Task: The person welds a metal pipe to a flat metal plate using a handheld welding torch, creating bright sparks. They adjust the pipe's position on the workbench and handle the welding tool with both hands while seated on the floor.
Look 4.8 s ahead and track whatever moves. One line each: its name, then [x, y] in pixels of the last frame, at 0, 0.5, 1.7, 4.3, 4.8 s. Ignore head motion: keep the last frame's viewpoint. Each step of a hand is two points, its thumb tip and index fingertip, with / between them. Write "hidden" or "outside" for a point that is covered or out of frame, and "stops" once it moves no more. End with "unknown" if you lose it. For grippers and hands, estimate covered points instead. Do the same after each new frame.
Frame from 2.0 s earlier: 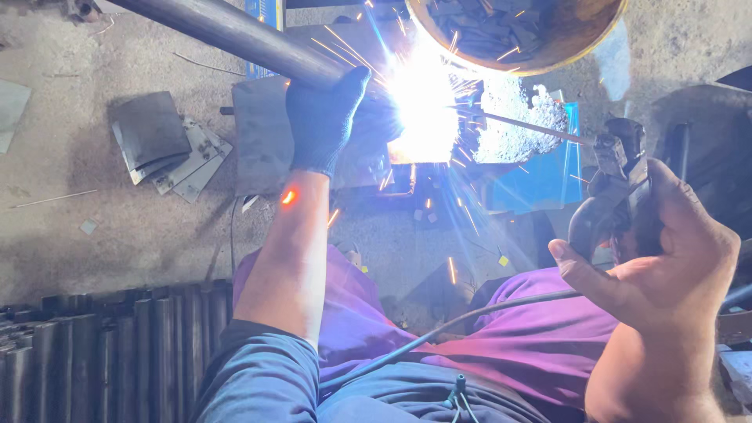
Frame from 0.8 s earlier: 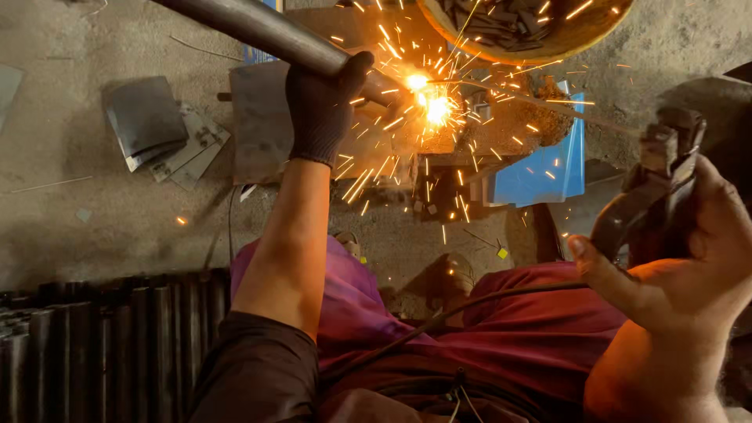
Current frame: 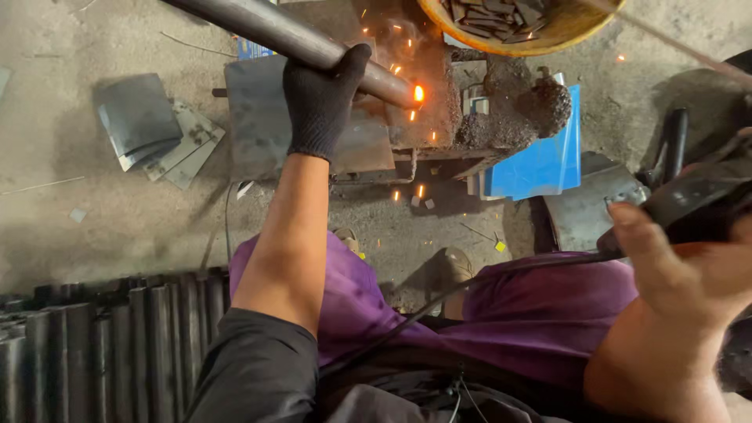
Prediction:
steel pipe with welded plate: [294, 39] [312, 27] [369, 59] hidden hidden
welding electrode holder with rod: [693, 200] [612, 268] [486, 283] [507, 279] [520, 277]
left hand: [366, 50]/[348, 50] [370, 47]/[327, 20] [360, 36]/[320, 21] unknown
right hand: [616, 214]/[664, 202] [544, 275]/[620, 222] [465, 299]/[489, 256] [474, 281]/[511, 245] [505, 272]/[513, 264]

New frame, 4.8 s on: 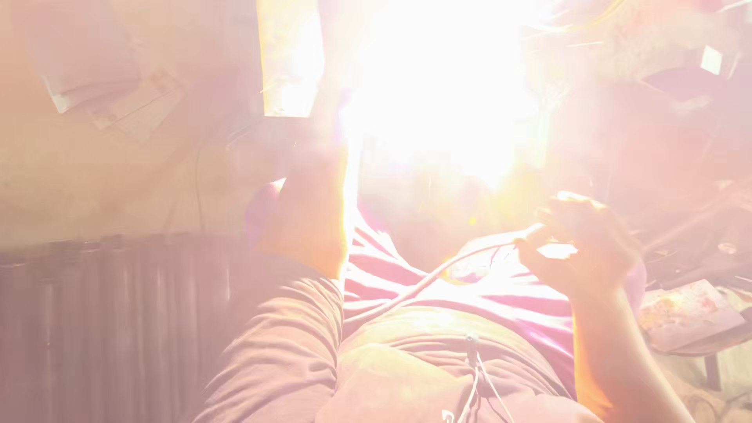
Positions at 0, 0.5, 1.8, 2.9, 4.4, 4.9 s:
steel pipe with welded plate: hidden [401, 23] outside outside [427, 10] outside
welding electrode holder with rod: [552, 223] [646, 169] outside outside hidden [627, 287]
right hand: [535, 220]/[549, 210] [589, 201]/[657, 172] [513, 201]/[554, 167] [505, 206]/[542, 174] unknown

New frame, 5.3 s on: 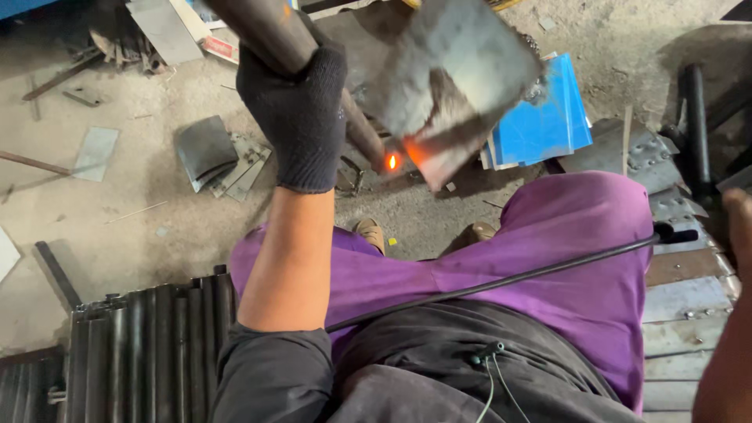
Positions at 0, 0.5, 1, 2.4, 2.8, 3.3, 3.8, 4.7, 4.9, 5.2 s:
steel pipe with welded plate: [317, 82] [438, 116] [428, 203] [421, 199] [422, 182] [426, 181] [425, 188] [434, 190] stops
left hand: [332, 49]/[302, 31] [432, 129]/[441, 114] [431, 208]/[438, 210] [399, 179]/[381, 158] [455, 226]/[433, 223] [448, 248]/[440, 240] [445, 240]/[433, 235] [475, 227]/[465, 233] [458, 230]/[449, 232] [456, 226]/[434, 224]

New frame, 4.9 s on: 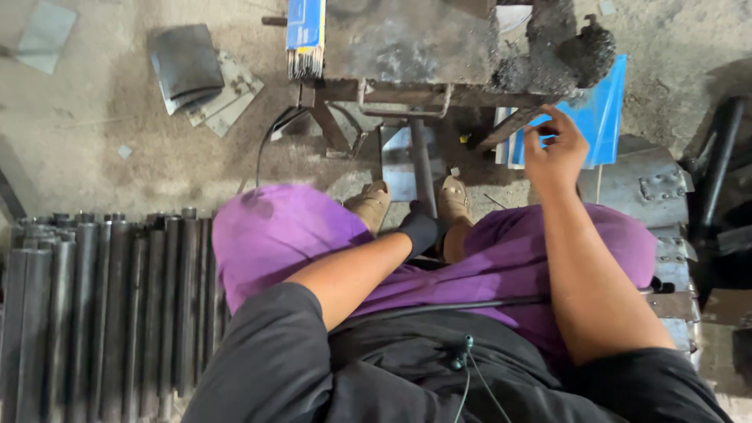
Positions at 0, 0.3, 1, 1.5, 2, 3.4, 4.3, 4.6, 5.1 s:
steel pipe with welded plate: [422, 168] [423, 169] [427, 177] [424, 171] [426, 167] [417, 188] [422, 166] [423, 174] [441, 166]
left hand: [435, 217]/[424, 216] [434, 212]/[412, 205] [434, 177]/[390, 142] [429, 252]/[449, 241] [437, 255]/[464, 236] [407, 177]/[384, 177] [433, 191]/[432, 199] [436, 209]/[434, 215] [450, 249]/[478, 211]
right hand: [532, 127]/[544, 106] [530, 124]/[542, 105] [541, 128]/[553, 111] [551, 134]/[563, 118] [549, 135]/[561, 119] [552, 135]/[562, 120] [547, 134]/[553, 125] [547, 134]/[553, 125] [556, 139]/[562, 128]

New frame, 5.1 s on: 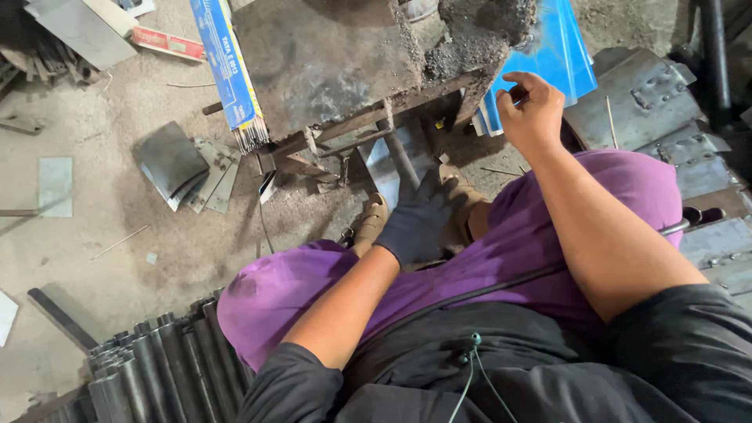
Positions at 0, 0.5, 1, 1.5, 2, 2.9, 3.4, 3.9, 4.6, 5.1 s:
steel pipe with welded plate: [402, 162] [393, 160] [385, 180] [385, 180] [379, 180] [361, 158] [292, 163] [226, 67] outside outside
left hand: [442, 238]/[455, 192] [440, 230]/[455, 213] [386, 187]/[352, 147] [376, 209]/[375, 164] [391, 203]/[402, 190] [387, 100]/[365, 90] [296, 20]/outside [245, 57]/[253, 15] [239, 78]/outside [251, 41]/[247, 41]
right hand: [503, 90]/[506, 77] [512, 93]/[516, 79] [532, 87]/[537, 71] [534, 80]/[539, 65] [541, 79]/[543, 66] [601, 76]/[602, 69] [593, 66]/[596, 57] [554, 77]/[563, 58] [540, 87]/[547, 66] [523, 31]/[533, 13]

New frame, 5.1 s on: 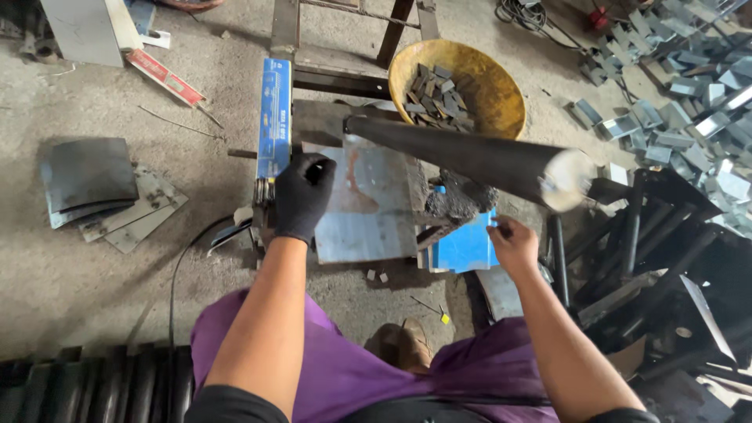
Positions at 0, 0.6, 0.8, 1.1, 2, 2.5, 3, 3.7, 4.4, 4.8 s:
welding electrode holder with rod: [606, 407] [606, 407] [606, 407] [606, 407] [606, 407] [608, 359] [619, 239] [478, 243] [466, 244] [458, 249]
small flat metal piece: hidden hidden hidden hidden [366, 228] [336, 194] [349, 196] [328, 179] [310, 164] [302, 165]
left hand: [329, 164]/[322, 163] [333, 160]/[325, 155] [331, 161]/[324, 157] [362, 173]/[358, 167] [370, 227]/[371, 226] [338, 207]/[339, 204] [352, 206]/[342, 204] [305, 175]/[304, 166] [322, 178]/[317, 175] [308, 180]/[308, 175]
right hand: [489, 227]/[494, 219] [467, 139]/[472, 136] [472, 140]/[478, 139] [482, 135]/[478, 128] [592, 331]/[594, 335] [590, 335]/[573, 337] [624, 224]/[608, 224] [450, 231]/[457, 231] [444, 241]/[448, 236] [437, 241]/[444, 239]

